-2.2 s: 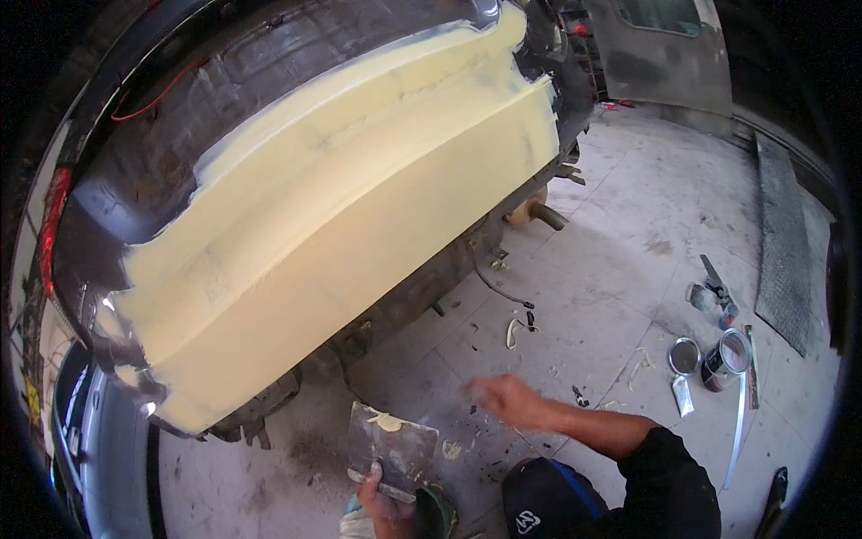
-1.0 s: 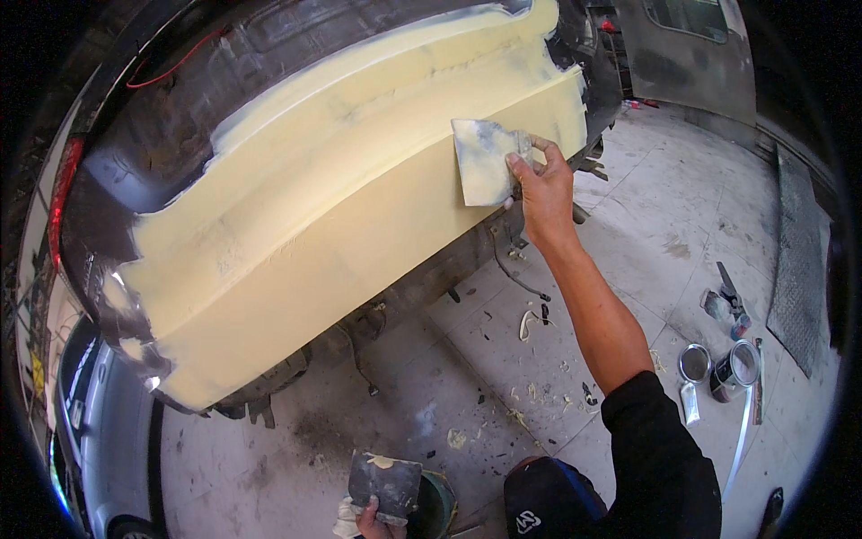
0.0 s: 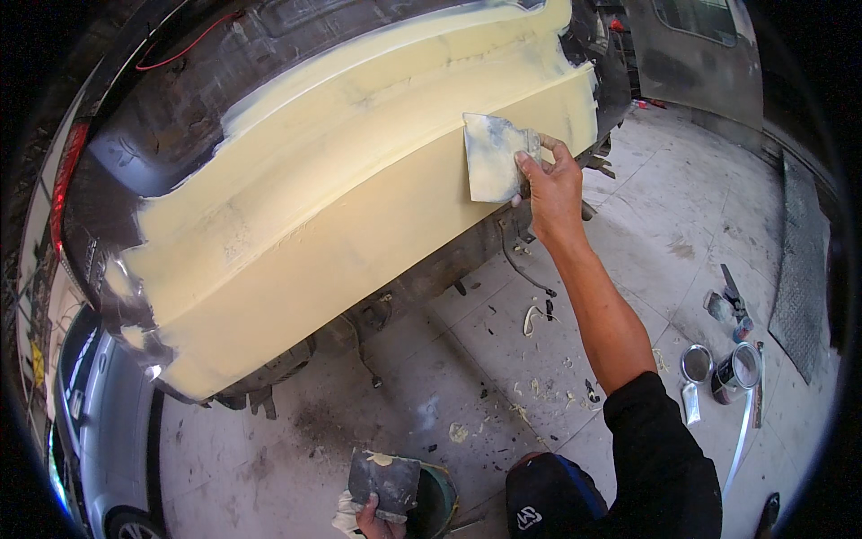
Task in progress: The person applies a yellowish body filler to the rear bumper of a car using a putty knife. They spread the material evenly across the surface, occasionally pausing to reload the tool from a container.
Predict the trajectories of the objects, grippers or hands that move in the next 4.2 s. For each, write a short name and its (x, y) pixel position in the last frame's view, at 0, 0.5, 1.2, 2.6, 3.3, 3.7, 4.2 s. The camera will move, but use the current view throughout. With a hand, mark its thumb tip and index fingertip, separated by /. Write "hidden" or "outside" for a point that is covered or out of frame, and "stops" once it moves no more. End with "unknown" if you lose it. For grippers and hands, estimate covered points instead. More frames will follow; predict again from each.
wide putty knife coated in yellow filler: (497, 156) (493, 160) (487, 165) (509, 151) (504, 157) (488, 169) (515, 156)
right hand: (519, 153)/(528, 139) (516, 158)/(525, 144) (510, 161)/(518, 146) (531, 151)/(539, 138) (528, 155)/(537, 140) (516, 161)/(522, 147) (540, 154)/(548, 141)

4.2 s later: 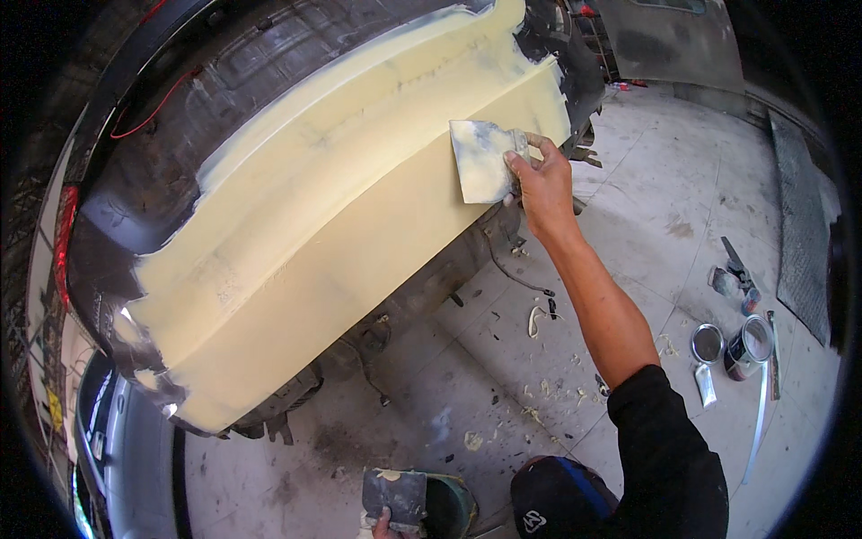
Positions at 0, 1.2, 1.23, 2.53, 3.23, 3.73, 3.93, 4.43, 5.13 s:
wide putty knife coated in yellow filler: (483, 160) (439, 182) (442, 180) (490, 147) (468, 162) (442, 180) (441, 182) (437, 185) (428, 191)
right hand: (508, 154)/(516, 139) (466, 169)/(473, 150) (470, 166)/(478, 148) (512, 143)/(521, 129) (492, 151)/(502, 136) (468, 168)/(476, 151) (467, 170)/(475, 152) (463, 174)/(471, 156) (453, 182)/(462, 163)

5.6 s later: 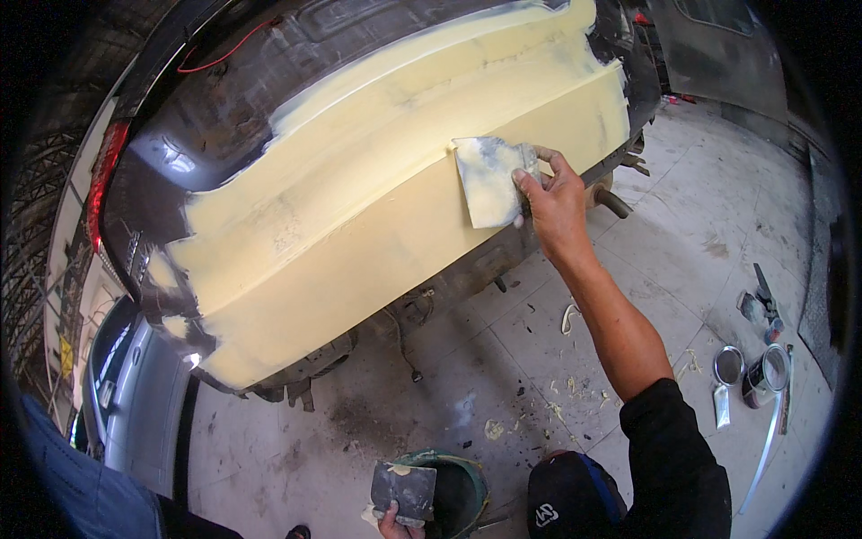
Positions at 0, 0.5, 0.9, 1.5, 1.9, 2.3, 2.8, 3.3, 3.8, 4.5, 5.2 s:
wide putty knife coated in yellow filler: (490, 179) (479, 185) (473, 191) (468, 191) (477, 191) (470, 192) (464, 195) (455, 199) (445, 204) stops
right hand: (516, 172)/(523, 155) (506, 178)/(514, 161) (497, 184)/(506, 165) (495, 182)/(503, 163) (504, 183)/(512, 165) (496, 185)/(503, 167) (491, 190)/(497, 172) (482, 194)/(489, 174) (472, 198)/(481, 178) stops

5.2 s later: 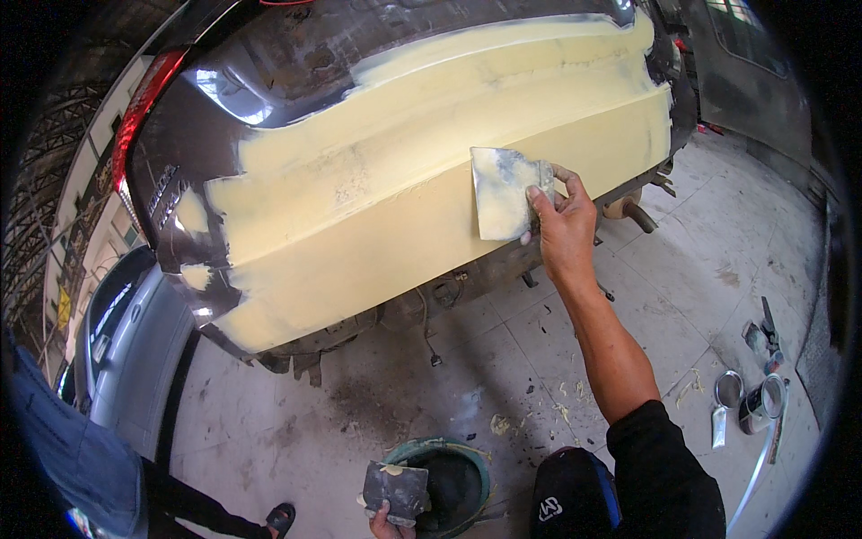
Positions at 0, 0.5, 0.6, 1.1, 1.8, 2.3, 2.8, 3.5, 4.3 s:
wide putty knife coated in yellow filler: (505, 191) (502, 191) (504, 190) (464, 208) (596, 179) (490, 198) (494, 196) (492, 195) (478, 204)
right hand: (532, 188)/(540, 172) (527, 188)/(536, 172) (530, 188)/(538, 171) (493, 202)/(502, 181) (615, 186)/(624, 173) (520, 192)/(529, 172) (523, 190)/(533, 169) (520, 191)/(531, 171) (507, 200)/(516, 178)

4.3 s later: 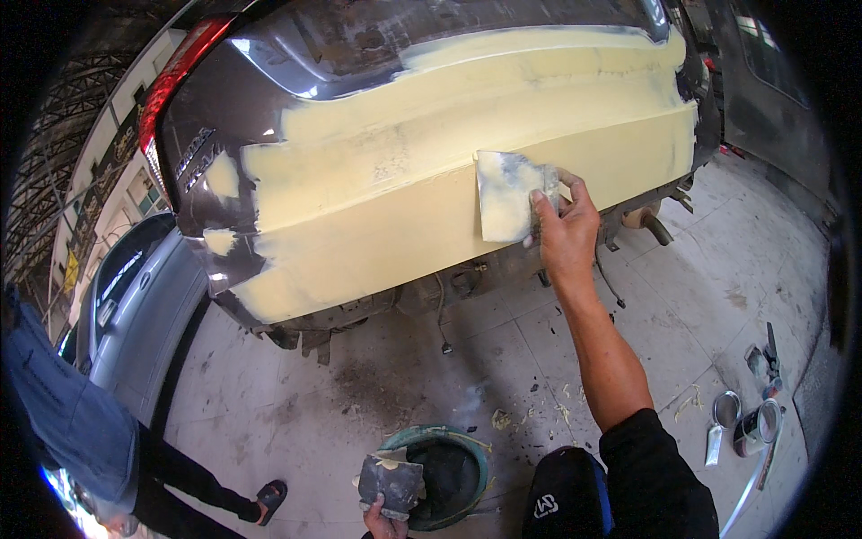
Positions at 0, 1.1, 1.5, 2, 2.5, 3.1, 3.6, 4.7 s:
wide putty knife coated in yellow filler: (508, 195) (495, 198) (482, 204) (439, 223) (515, 192) (479, 206) (466, 209) (505, 196)
right hand: (536, 194)/(546, 175) (524, 196)/(535, 177) (510, 201)/(521, 181) (468, 216)/(477, 193) (541, 194)/(555, 175) (507, 203)/(521, 182) (492, 208)/(504, 186) (532, 197)/(545, 180)

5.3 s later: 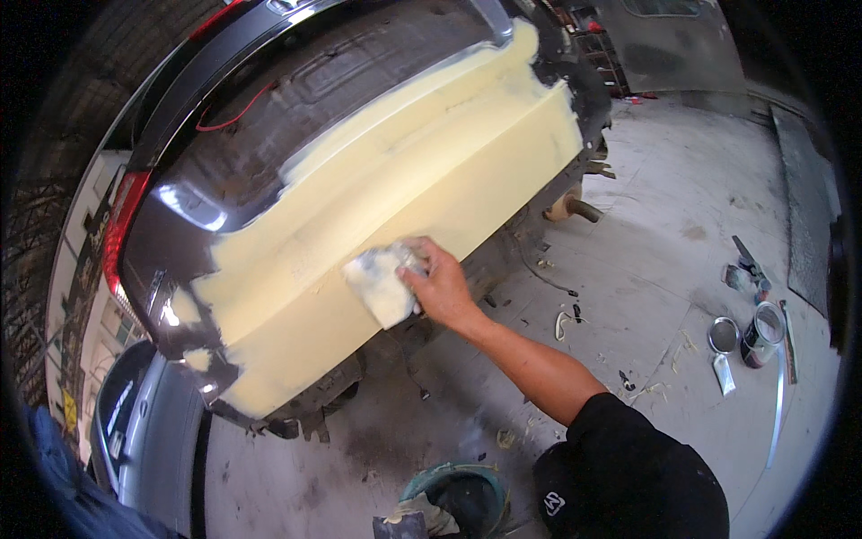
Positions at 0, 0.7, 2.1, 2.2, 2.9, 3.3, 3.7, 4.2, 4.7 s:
wide putty knife coated in yellow filler: (382, 282) (548, 143) (544, 135) (546, 134) (543, 136) (540, 139) (537, 142) stops
dark metal scraper palette with rag: (400, 527) (418, 497) (433, 487) (432, 487) (433, 489) stops
left hand: (396, 533)/(399, 522) (407, 517)/(409, 508) (419, 500)/(428, 494) (419, 500)/(428, 494) (421, 499)/(428, 495) (422, 500)/(429, 495) stops
right hand: (406, 262)/(412, 240) (566, 141)/(572, 132) (563, 127)/(564, 118) (563, 126)/(565, 118) (561, 128)/(564, 118) (558, 130)/(560, 120) (556, 131)/(558, 121) (552, 136)/(553, 125) (551, 138)/(551, 126)

